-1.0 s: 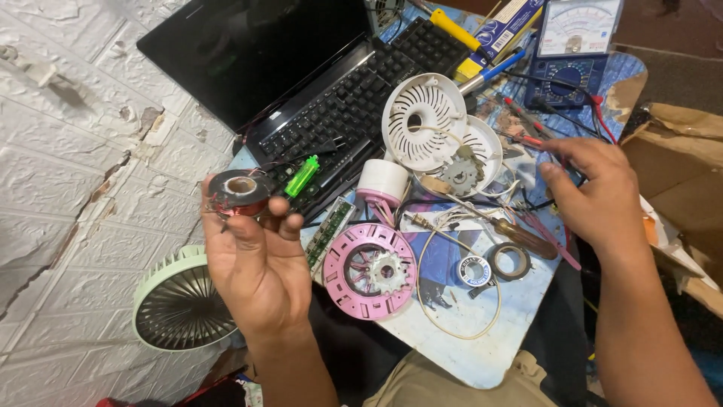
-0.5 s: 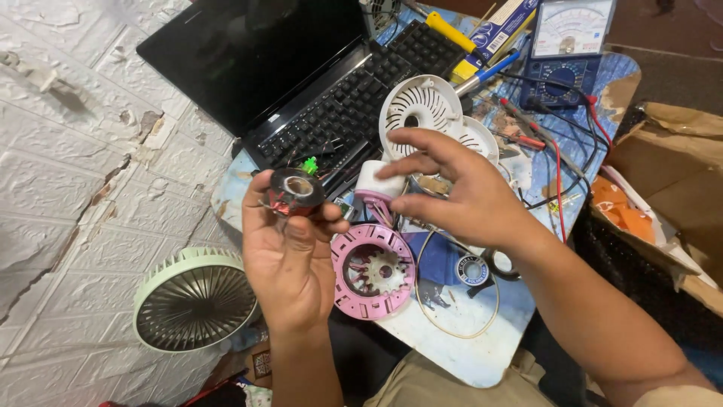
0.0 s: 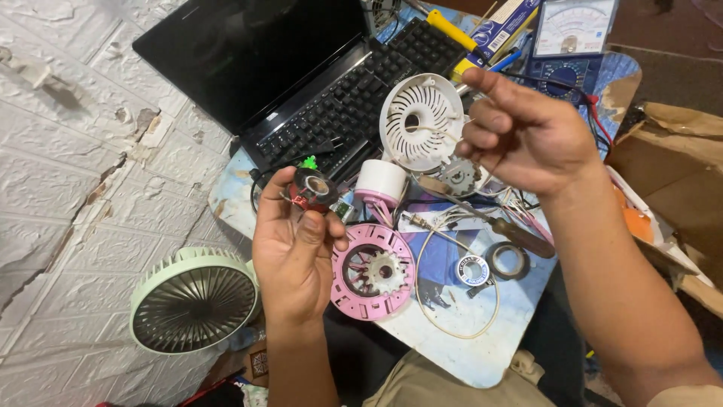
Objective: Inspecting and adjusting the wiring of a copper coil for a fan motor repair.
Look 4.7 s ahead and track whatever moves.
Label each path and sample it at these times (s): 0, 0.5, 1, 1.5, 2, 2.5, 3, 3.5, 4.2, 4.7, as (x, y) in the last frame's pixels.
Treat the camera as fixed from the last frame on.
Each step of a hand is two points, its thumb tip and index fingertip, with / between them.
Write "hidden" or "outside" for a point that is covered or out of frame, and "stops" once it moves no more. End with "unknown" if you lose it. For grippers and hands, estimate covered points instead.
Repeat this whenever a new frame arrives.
black spool of copper wire: (313, 190) (303, 188) (285, 182) (271, 175) (255, 180) (211, 202) (304, 179) (297, 175) (384, 199) (354, 231)
left hand: (313, 211)/(292, 174) (301, 207)/(284, 173) (283, 200)/(266, 168) (270, 188)/(256, 166) (258, 198)/(235, 166) (188, 232)/(201, 182) (296, 203)/(286, 164) (291, 192)/(280, 154) (397, 205)/(380, 185) (365, 243)/(344, 213)
right hand: (497, 88)/(468, 79) (527, 112)/(477, 92) (549, 97)/(521, 88) (635, 152)/(585, 116) (633, 132)/(624, 100) (591, 119)/(594, 109) (554, 190)/(530, 194) (662, 121)/(656, 97) (537, 228)/(525, 221) (532, 229)/(521, 223)

